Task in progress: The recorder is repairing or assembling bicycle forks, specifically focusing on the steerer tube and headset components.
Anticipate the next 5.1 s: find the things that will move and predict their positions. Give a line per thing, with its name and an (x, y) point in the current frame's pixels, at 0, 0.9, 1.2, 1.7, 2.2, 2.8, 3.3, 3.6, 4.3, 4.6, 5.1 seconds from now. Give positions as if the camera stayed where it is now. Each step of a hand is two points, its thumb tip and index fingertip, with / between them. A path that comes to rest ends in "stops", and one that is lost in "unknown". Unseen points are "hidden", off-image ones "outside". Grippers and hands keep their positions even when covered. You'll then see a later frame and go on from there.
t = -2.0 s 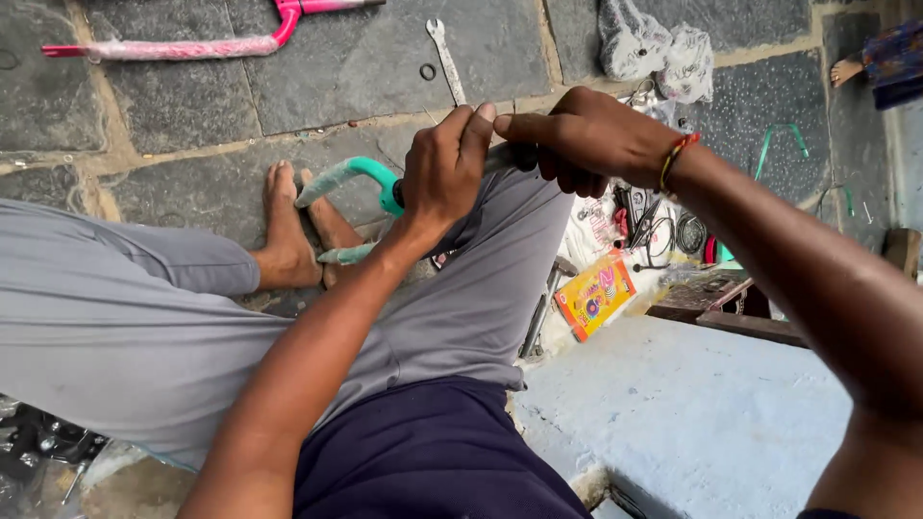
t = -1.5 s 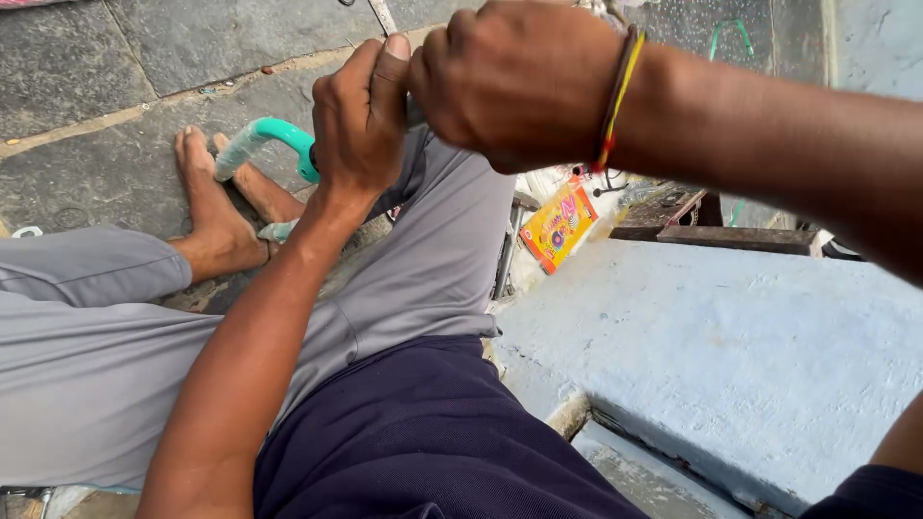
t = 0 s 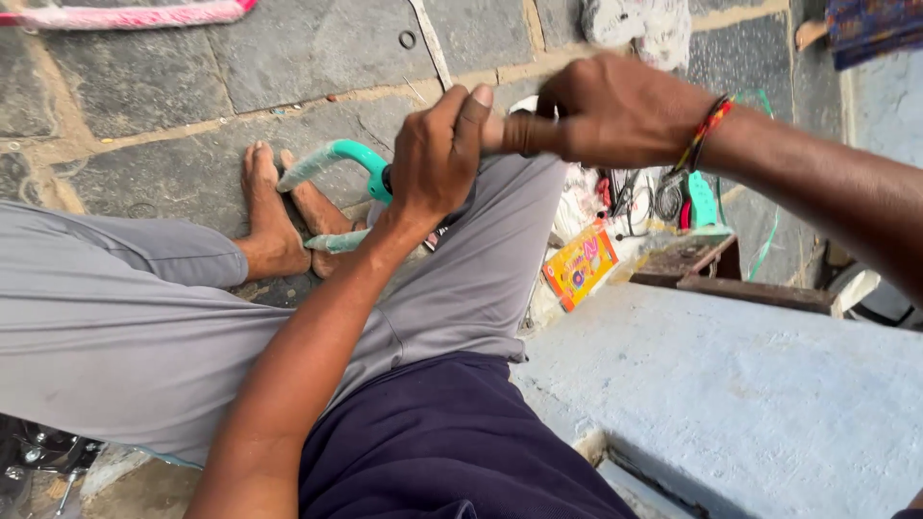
teal bicycle fork: (382, 180) (370, 173) (370, 181) (360, 194) (377, 183) (398, 192) (430, 198) (406, 179) (238, 13) (246, 9) (266, 32)
black headset locknut: hidden hidden (524, 123) (430, 137) (430, 137) (430, 137) (430, 137) (430, 137) (430, 137) hidden hidden
stack of black headset rings: (391, 179) (391, 179) (391, 179) (391, 179) (407, 172) (639, 105) (630, 187) (626, 213) (382, 112) (397, 103) (386, 107)
left hand: (480, 88)/(469, 124) (472, 86)/(462, 120) (410, 74)/(431, 113) (297, 153)/(301, 160) (391, 169)/(393, 151) (641, 107)/(631, 92) (610, 261)/(591, 233) (495, 101)/(455, 91) outside outside outside
right hand: (518, 140)/(563, 132) (528, 143)/(509, 120) (521, 156)/(513, 99) (443, 199)/(451, 165) (395, 194)/(399, 144) (637, 109)/(607, 77) (557, 205)/(534, 195) (629, 171)/(611, 181) (364, 118)/(379, 112) (395, 114)/(407, 102) (403, 118)/(408, 108)

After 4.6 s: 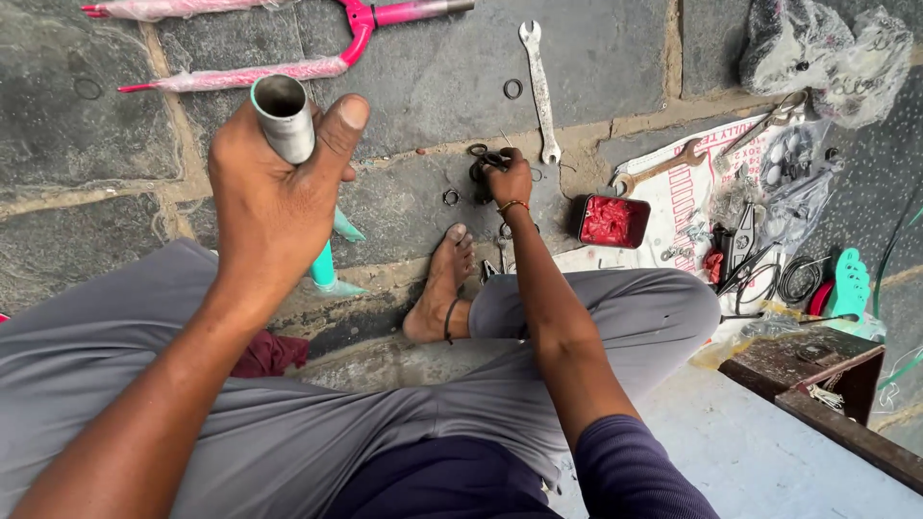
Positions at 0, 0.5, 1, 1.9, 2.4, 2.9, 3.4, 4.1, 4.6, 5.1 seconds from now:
teal bicycle fork: (310, 216) (328, 234) (326, 236) (355, 166) (345, 216) (339, 213) (342, 217) (339, 216) (365, 223) (345, 279)
black crown race ring: hidden hidden (493, 155) (463, 109) (429, 123) (428, 122) (418, 128) (407, 141) (444, 114) (459, 149)
left hand: (362, 113)/(326, 147) (386, 123)/(355, 147) (394, 128)/(354, 157) (408, 157)/(382, 155) (411, 225)/(403, 205) (402, 220)/(392, 200) (407, 228)/(405, 208) (407, 229)/(395, 217) (431, 224)/(386, 218) (442, 237)/(436, 220)
right hand: (489, 167)/(504, 154) (496, 175)/(503, 164) (493, 153)/(498, 152) (436, 172)/(444, 152) (422, 230)/(459, 166) (413, 234)/(445, 157) (404, 235)/(423, 170) (401, 242)/(427, 206) (431, 223)/(439, 160) (407, 344)/(356, 308)

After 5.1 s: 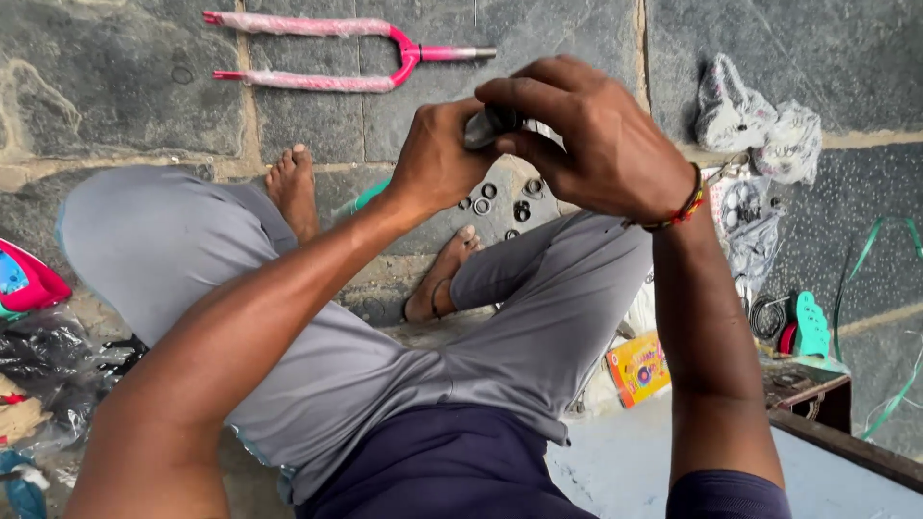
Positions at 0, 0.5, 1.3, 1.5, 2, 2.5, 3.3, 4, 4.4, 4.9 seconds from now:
teal bicycle fork: (425, 164) (475, 141) (440, 119) (422, 98) (411, 152) (413, 143) (414, 136) (405, 149) (415, 149) (407, 158)
large steel open-end wrench: (545, 128) (545, 128) (550, 137) (669, 87) (549, 168) (514, 178) (557, 167) (806, 153) (684, 155) (559, 177)
black crown race ring: (500, 115) (470, 117) (422, 119) (422, 119) (422, 119) (422, 119) (426, 121) (424, 131) stops
left hand: (502, 136)/(498, 124) (527, 148)/(487, 92) (452, 138)/(424, 84) (413, 78)/(412, 56) (370, 124)/(378, 88) (370, 134)/(372, 87) (411, 138)/(402, 97) (425, 141)/(414, 118) (419, 140)/(401, 102) (432, 141)/(419, 116)

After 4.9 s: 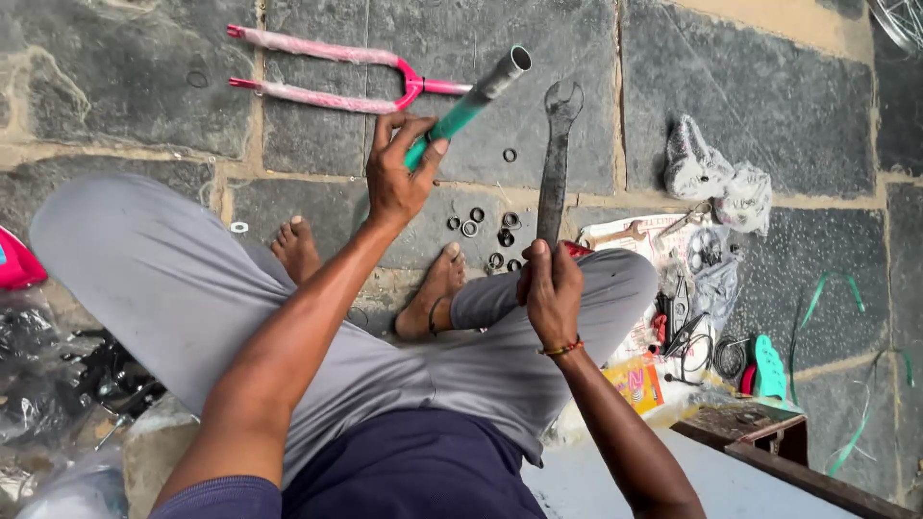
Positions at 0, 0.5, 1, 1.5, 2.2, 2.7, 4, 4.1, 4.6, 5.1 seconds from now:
teal bicycle fork: (418, 151) (425, 146) (444, 141) (405, 127) (315, 54) (296, 49) (384, 160) (386, 160) (385, 157) (384, 147)
large steel open-end wrench: (554, 180) (491, 213) (475, 208) (456, 198) (631, 182) (585, 296) hidden hidden hidden (523, 272)
black crown race ring: (439, 134) (444, 134) (450, 134) (412, 118) (353, 72) (320, 45) (406, 133) stops
black bearing ring: hidden hidden hidden hidden hidden hidden (406, 148) (408, 147) (474, 142) (516, 163)
left hand: (443, 137)/(432, 115) (448, 140)/(438, 118) (429, 143)/(406, 96) (417, 110)/(410, 89) (280, 24)/(300, 45) (285, 104)/(283, 82) (388, 143)/(395, 134) (385, 141)/(395, 134) (381, 136)/(391, 132) (389, 124)/(392, 117)
right hand: (528, 241)/(522, 257) (514, 248)/(512, 265) (498, 257)/(510, 271) (463, 230)/(463, 246) (621, 232)/(598, 234) (572, 324)/(567, 344) (406, 158)/(408, 144) (407, 158)/(408, 142) (471, 154)/(475, 133) (514, 170)/(528, 159)

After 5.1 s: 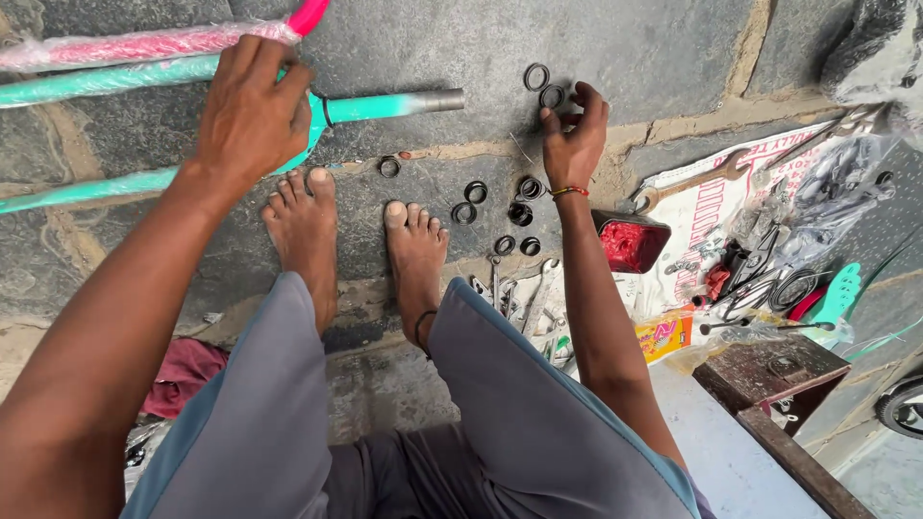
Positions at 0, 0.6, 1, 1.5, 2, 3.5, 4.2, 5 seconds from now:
black bearing ring: (552, 98) (542, 97) (600, 236) (561, 205) (482, 194) (405, 189) (392, 184) (377, 179)
thin black ring: (537, 76) (542, 91) (600, 236) (560, 205) (481, 194) hidden hidden hidden
left hand: (298, 100)/(300, 81) (367, 231)/(362, 225) (369, 213)/(369, 202) (366, 206)/(367, 198) (445, 209)/(452, 203) (428, 191)/(414, 187) (377, 178)/(382, 189) (399, 193)/(388, 208)
right hand: (547, 115)/(576, 90) (535, 110)/(539, 102) (592, 227)/(601, 227) (552, 212)/(561, 210) (472, 211)/(479, 203) (510, 195)/(523, 200) (416, 207)/(425, 198) (497, 247)/(498, 230)

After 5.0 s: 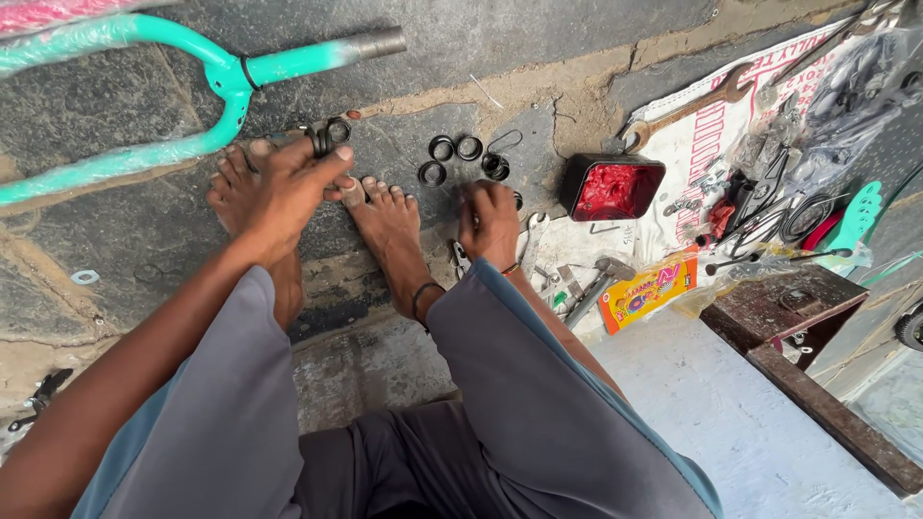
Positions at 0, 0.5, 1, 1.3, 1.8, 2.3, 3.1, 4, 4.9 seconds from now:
black bearing ring: (319, 141) (326, 146) (303, 149) (286, 143) (303, 141) (358, 162) (329, 158) (333, 153) (356, 177)
black headset cup: (495, 167) (495, 167) (494, 167) (497, 172) (503, 161) (368, 167) (335, 159) (339, 155) (361, 178)
black headset cup: (510, 201) (510, 201) (512, 197) (512, 194) (534, 148) stops
black threaded ring: (483, 202) (483, 202) (483, 202) (483, 202) (483, 202) (483, 202) (463, 195) (436, 180) (372, 182)
left hand: (345, 155)/(339, 174) (345, 159)/(343, 178) (327, 150)/(327, 169) (309, 142)/(312, 159) (323, 149)/(330, 156) (380, 181)/(378, 188) (351, 179)/(350, 187) (348, 182)/(339, 193) (341, 153)/(365, 174)
right hand: (469, 204)/(467, 186) (493, 229)/(487, 211) (491, 186)/(503, 163) (510, 187)/(511, 176) (513, 172)/(517, 165) (389, 200)/(382, 188) (455, 186)/(455, 182) (444, 179)/(449, 173) (358, 200)/(363, 156)

